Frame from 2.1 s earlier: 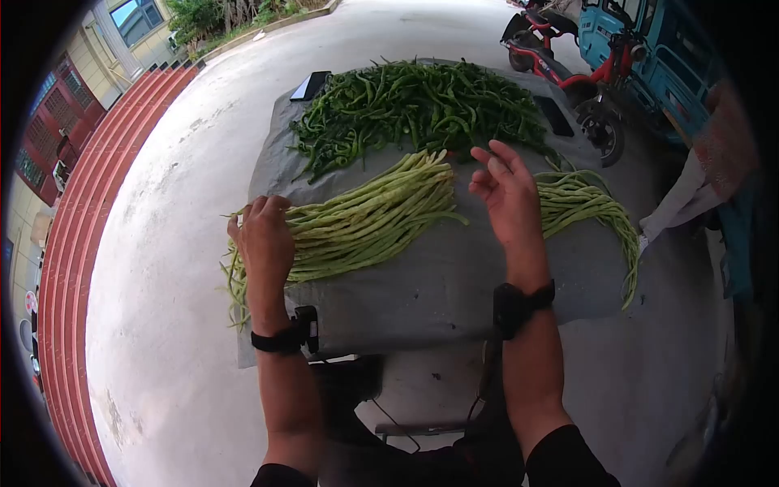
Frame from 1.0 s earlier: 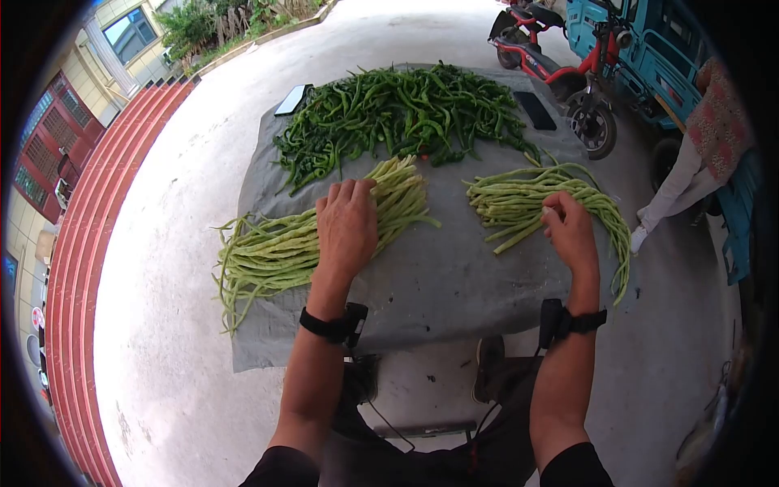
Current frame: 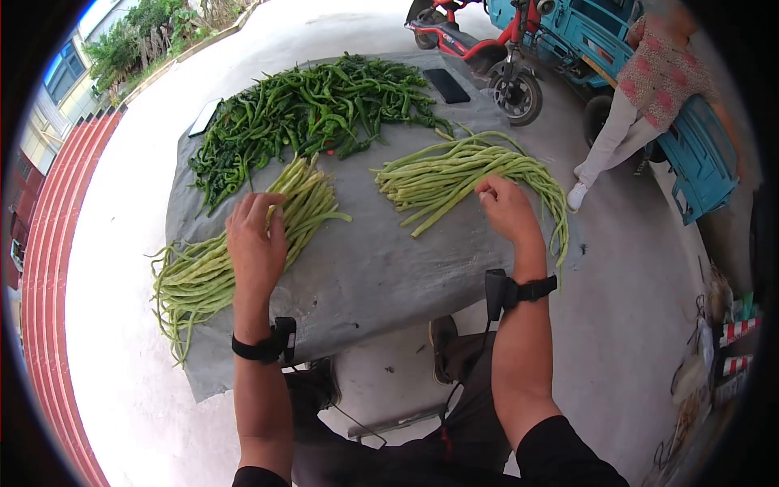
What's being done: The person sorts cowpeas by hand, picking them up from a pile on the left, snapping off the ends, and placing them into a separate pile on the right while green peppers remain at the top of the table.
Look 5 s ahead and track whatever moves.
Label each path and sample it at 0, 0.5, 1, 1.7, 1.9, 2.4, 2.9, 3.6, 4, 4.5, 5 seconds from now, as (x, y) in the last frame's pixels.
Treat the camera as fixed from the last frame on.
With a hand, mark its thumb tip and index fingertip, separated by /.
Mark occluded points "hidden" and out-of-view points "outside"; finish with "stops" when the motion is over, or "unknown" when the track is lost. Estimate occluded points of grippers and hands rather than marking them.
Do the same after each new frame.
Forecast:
long pale green cowpea pod: hidden (475, 191) (464, 188) (450, 189) (416, 208) (333, 243) (328, 251) (344, 243) (347, 238) (338, 224) (275, 224)
left hand: (275, 212)/(278, 201) (287, 227)/(291, 220) (288, 234)/(294, 227) (308, 242)/(313, 235) (328, 244)/(328, 228) (334, 251)/(339, 230) (335, 256)/(335, 262) (326, 250)/(340, 257) (321, 251)/(328, 255) (295, 251)/(295, 248) (216, 263)/(214, 255)
right hand: (485, 195)/(483, 190) (460, 201)/(459, 195) (450, 203)/(450, 192) (417, 195)/(421, 183) (374, 210)/(372, 200) (313, 228)/(317, 214) (364, 176)/(356, 176) (457, 135)/(446, 132) (501, 132)/(492, 127) (540, 138)/(531, 131) (466, 143)/(458, 136)

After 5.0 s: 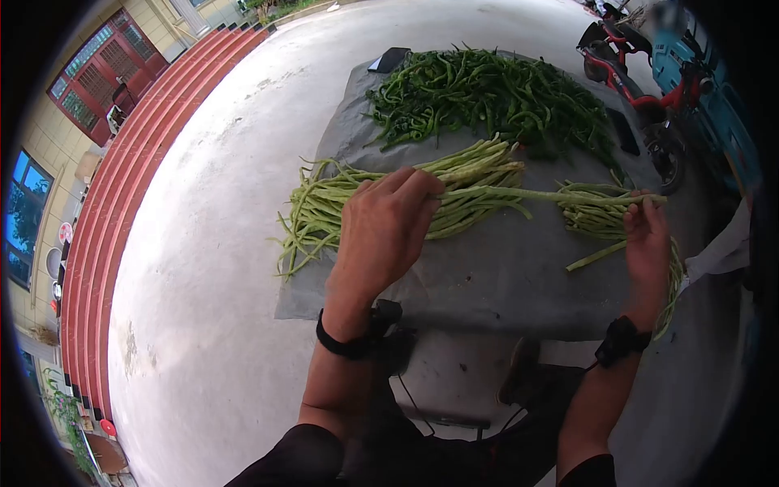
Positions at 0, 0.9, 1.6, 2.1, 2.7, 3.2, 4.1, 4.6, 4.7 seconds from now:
long pale green cowpea pod: (487, 191) (405, 215) hidden hidden hidden hidden hidden hidden hidden
long thick pale green cowpea pod: (618, 247) (618, 247) (618, 247) (618, 247) (647, 242) (646, 247) (615, 254) (606, 250) (606, 249)
left hand: (432, 201)/(434, 191) (316, 228)/(323, 222) (385, 205)/(384, 201) (444, 211)/(442, 208) (485, 227)/(483, 223) (480, 228)/(478, 225) (527, 238)/(526, 216) (511, 227)/(512, 215) (515, 232)/(514, 217)
right hand: (649, 200)/(643, 191) (519, 190)/(521, 181) (564, 191)/(565, 178) (625, 234)/(625, 232) (596, 261)/(594, 253) (596, 259)/(596, 255) (538, 236)/(542, 226) (525, 243)/(533, 233) (524, 246)/(531, 235)

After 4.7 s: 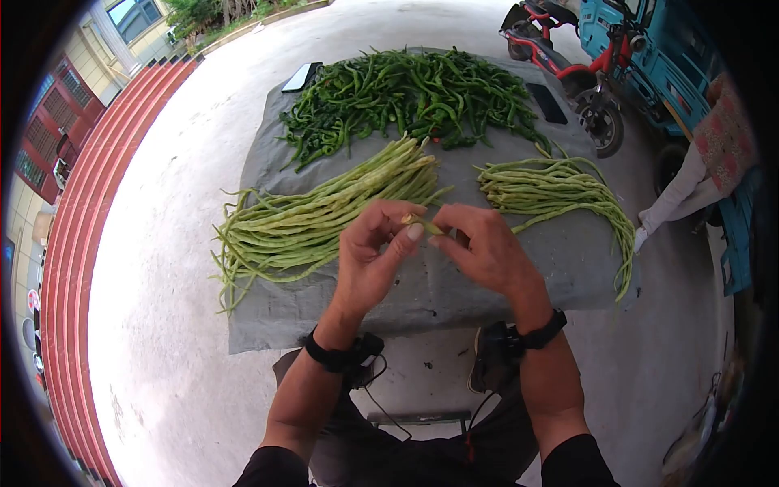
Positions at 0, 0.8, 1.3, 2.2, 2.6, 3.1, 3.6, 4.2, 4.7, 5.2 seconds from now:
long thick pale green cowpea pod: (521, 228) (516, 227) (517, 228) (438, 236) (429, 229) (374, 220) (338, 268) (338, 271) (409, 240) (409, 240)
left hand: (419, 230)/(417, 215) (431, 245)/(433, 229) (429, 246)/(431, 231) (428, 231)/(447, 245) (404, 231)/(412, 233) (302, 239)/(302, 230) (249, 273)/(252, 270) (273, 262)/(274, 251) (355, 254)/(354, 246) (391, 250)/(389, 242)
right hand: (437, 241)/(443, 229) (435, 244)/(436, 231) (433, 249)/(437, 235) (538, 163)/(516, 158) (607, 166)/(592, 159) (547, 158)/(528, 154) (436, 181)/(426, 190) (421, 195)/(424, 211) (476, 207)/(479, 212) (544, 220)/(546, 212)

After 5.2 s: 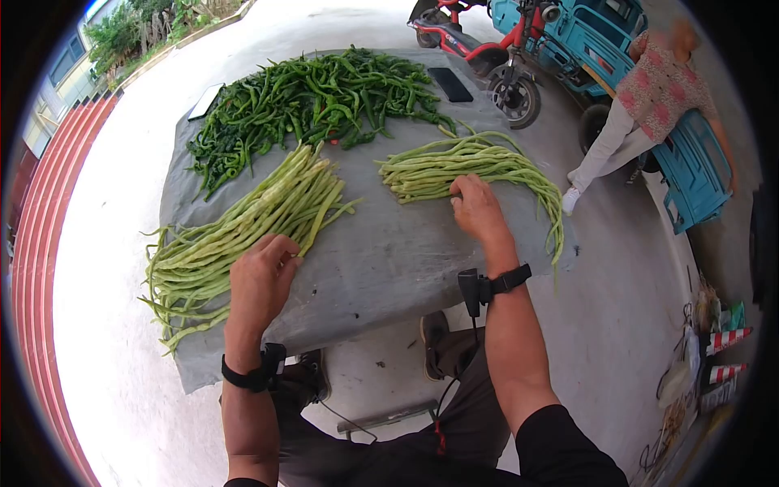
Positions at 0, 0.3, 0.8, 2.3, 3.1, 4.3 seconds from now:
shorter green cowpea pod: hidden hidden (481, 179) (378, 199) (338, 227) (313, 217)
left hand: (296, 262)/(292, 254) (301, 262)/(297, 253) (299, 262)/(295, 254) (324, 244)/(328, 239) (330, 253)/(323, 251) (299, 235)/(293, 230)
right hand: (455, 201)/(456, 191) (456, 201)/(453, 190) (463, 190)/(464, 181) (390, 185)/(377, 186) (381, 170)/(365, 172) (427, 151)/(416, 152)

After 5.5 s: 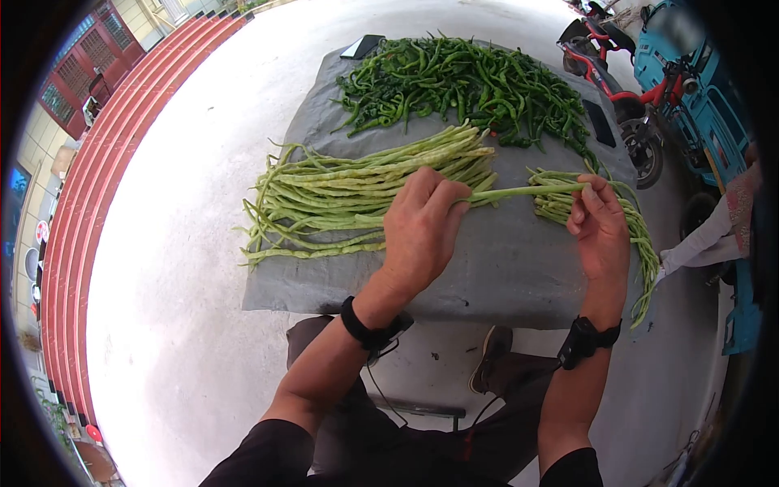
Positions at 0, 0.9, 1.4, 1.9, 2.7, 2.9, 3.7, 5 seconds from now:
long bumpy pale green cowpea pod: hidden hidden hidden hidden (611, 240) (613, 243) (609, 262) (524, 231)
left hand: (461, 204)/(462, 194) (388, 217)/(388, 211) (400, 225)/(396, 221) (415, 218)/(411, 217) (441, 217)/(436, 214) (444, 219)/(439, 216) (461, 231)/(460, 226) (500, 240)/(500, 245)
right hand: (590, 187)/(582, 178) (522, 188)/(513, 178) (556, 179)/(549, 173) (608, 195)/(604, 191) (574, 240)/(583, 226) (572, 242)/(581, 230) (547, 236)/(554, 228) (645, 188)/(643, 177)

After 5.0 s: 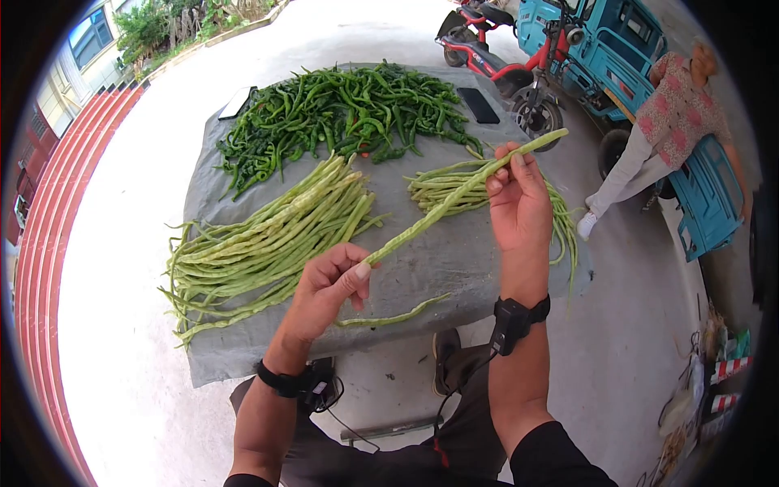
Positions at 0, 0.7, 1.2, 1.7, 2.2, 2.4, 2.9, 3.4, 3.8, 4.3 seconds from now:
long bumpy pale green cowpea pod: (389, 247) (384, 248) (350, 265) (288, 277) (247, 272) (242, 274) (282, 289) (288, 284) (305, 277) (305, 277)
left hand: (367, 264)/(374, 267) (357, 259)/(364, 265) (316, 266)/(322, 279) (213, 319)/(203, 315) (177, 309)/(175, 300) (159, 308)/(159, 299) (187, 316)/(190, 308) (197, 294)/(195, 286) (256, 266)/(249, 265) (299, 256)/(292, 255)
right hand: (519, 156)/(514, 145) (527, 158)/(512, 152) (535, 162)/(522, 153) (432, 166)/(414, 164) (380, 185)/(371, 185) (372, 188)/(364, 187) (348, 207)/(356, 203) (350, 206)/(362, 205) (380, 211)/(386, 210) (469, 199)/(466, 187)

